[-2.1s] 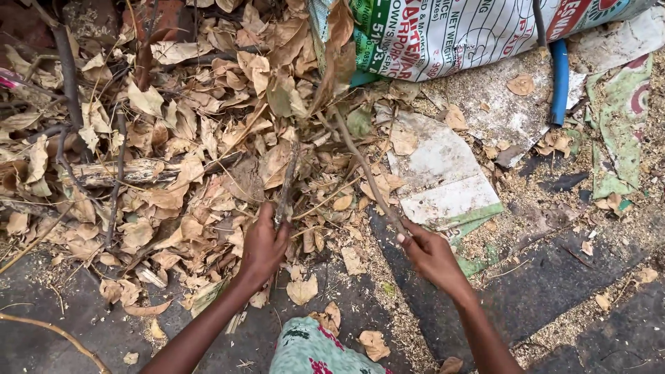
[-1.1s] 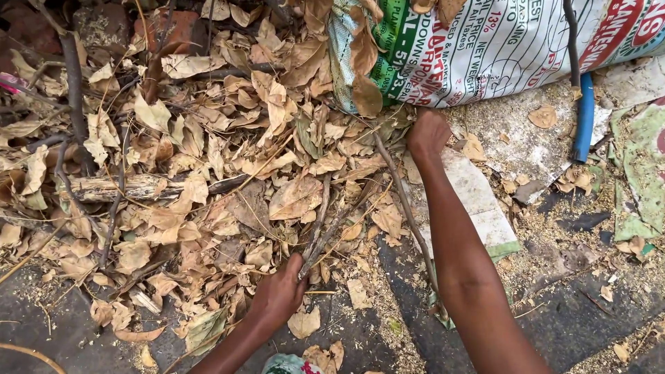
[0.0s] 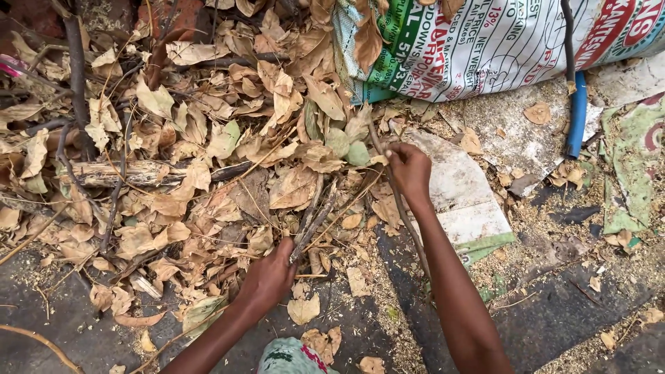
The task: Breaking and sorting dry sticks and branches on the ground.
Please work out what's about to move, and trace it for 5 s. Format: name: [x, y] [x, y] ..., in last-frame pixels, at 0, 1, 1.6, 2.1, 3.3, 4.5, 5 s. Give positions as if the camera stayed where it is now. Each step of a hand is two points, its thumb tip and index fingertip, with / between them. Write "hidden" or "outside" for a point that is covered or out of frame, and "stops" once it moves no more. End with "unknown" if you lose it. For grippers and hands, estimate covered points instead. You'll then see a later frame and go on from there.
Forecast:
long brown stick: [401, 208] [385, 214] [433, 249] [399, 254] [399, 254] [399, 254] [397, 244]
bunch of pale grey sticks: [298, 247] [302, 241] [288, 235] [287, 236] [246, 218] [260, 222] [264, 221]
thin tan twig: [348, 206] [348, 206] [348, 206] [359, 203] [342, 108] hidden hidden
left hand: [291, 264]/[289, 254] [295, 262]/[292, 255] [306, 241]/[298, 228] [304, 242]/[294, 222] [266, 214]/[259, 210] [280, 222]/[273, 217] [287, 212]/[280, 216]
right hand: [392, 156]/[386, 150] [385, 224]/[387, 210] [428, 253]/[429, 240] [418, 164]/[415, 146] [421, 143]/[421, 148] [610, 60]/[606, 50] [382, 260]/[401, 231]

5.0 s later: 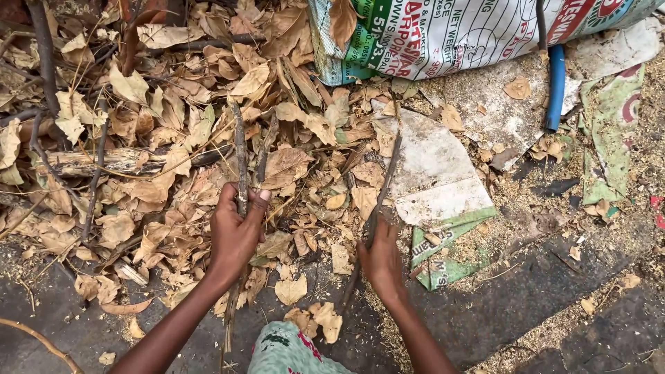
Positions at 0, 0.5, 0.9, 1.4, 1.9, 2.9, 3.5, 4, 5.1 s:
long brown stick: [373, 220] [367, 219] [294, 220] [194, 240] [255, 273] [353, 232] [369, 214] [374, 200] [310, 212]
bunch of pale grey sticks: [243, 206] [235, 209] [247, 207] [248, 208] [175, 208] [184, 218] [165, 201] [254, 218] [243, 203]
pile of dry leaves: [197, 179] [197, 179] [199, 176] [142, 173] [111, 174] [116, 171] stops
left hand: [266, 195]/[259, 201] [256, 196]/[250, 204] [260, 209]/[252, 214] [237, 218]/[237, 213] [168, 207]/[166, 211] [178, 174]/[203, 186] [173, 182]/[182, 185] [247, 205]/[257, 207] [245, 205]/[261, 211]
right hand: [366, 242]/[383, 212] [369, 223]/[372, 206] [306, 232]/[298, 214] [240, 267]/[242, 264] [304, 288]/[284, 263] [370, 255]/[371, 231] [384, 250]/[382, 226] [382, 205]/[384, 184] [325, 215]/[317, 197]

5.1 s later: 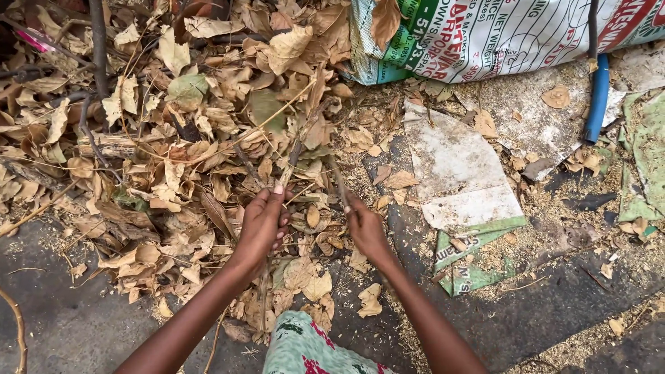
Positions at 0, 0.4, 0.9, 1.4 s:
long brown stick: [346, 206] [262, 231] [420, 205] [412, 210]
bunch of pale grey sticks: [279, 192] [298, 200] [289, 184] [302, 190]
left hand: [281, 194]/[295, 201] [307, 197]/[298, 204] [296, 181]/[289, 182] [307, 194]/[304, 207]
right hand: [354, 212]/[347, 193] [311, 247]/[303, 237] [421, 205]/[418, 182] [409, 212]/[408, 188]

